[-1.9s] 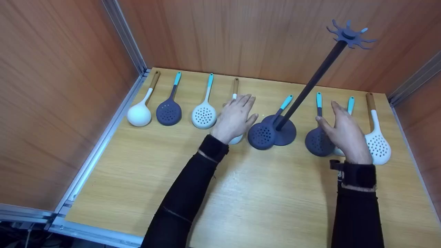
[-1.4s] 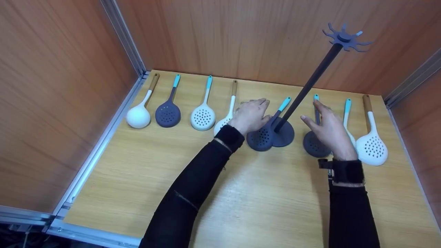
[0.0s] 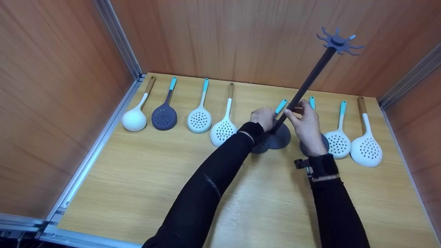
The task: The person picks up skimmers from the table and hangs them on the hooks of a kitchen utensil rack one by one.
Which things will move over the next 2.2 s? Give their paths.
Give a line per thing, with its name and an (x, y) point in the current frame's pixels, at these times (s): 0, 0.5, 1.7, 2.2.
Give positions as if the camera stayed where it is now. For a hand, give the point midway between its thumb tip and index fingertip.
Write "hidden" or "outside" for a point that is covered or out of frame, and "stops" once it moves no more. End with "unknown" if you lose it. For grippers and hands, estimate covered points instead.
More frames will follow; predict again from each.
dark gray skimmer with turquoise handle: (267, 127) (266, 125) (264, 101) (265, 92)
left hand: (267, 120) (264, 119) (260, 102) (262, 92)

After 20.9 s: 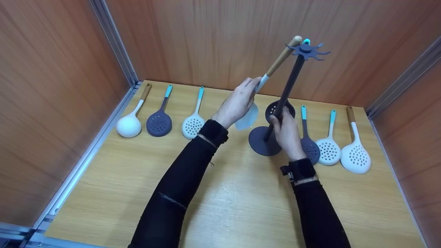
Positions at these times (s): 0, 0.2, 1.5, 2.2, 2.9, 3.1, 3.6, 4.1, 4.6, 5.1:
white skimmer with wooden handle: (261, 84) (263, 84) (267, 90) stops
left hand: (256, 85) (258, 87) (260, 93) (259, 96) (241, 94) (233, 95) (222, 96) (214, 101) (209, 105) (205, 108)

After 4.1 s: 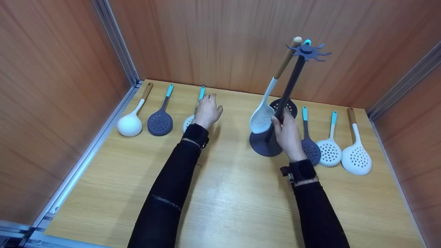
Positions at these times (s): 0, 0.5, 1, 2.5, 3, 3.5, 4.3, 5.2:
white skimmer with turquoise handle: (196, 114) (197, 114) (197, 114) (199, 114) (199, 112) (200, 110) (206, 101) (212, 92)
left hand: (215, 101) (209, 105) (205, 108) (200, 112) (199, 110) (200, 107) (204, 98) (211, 88)

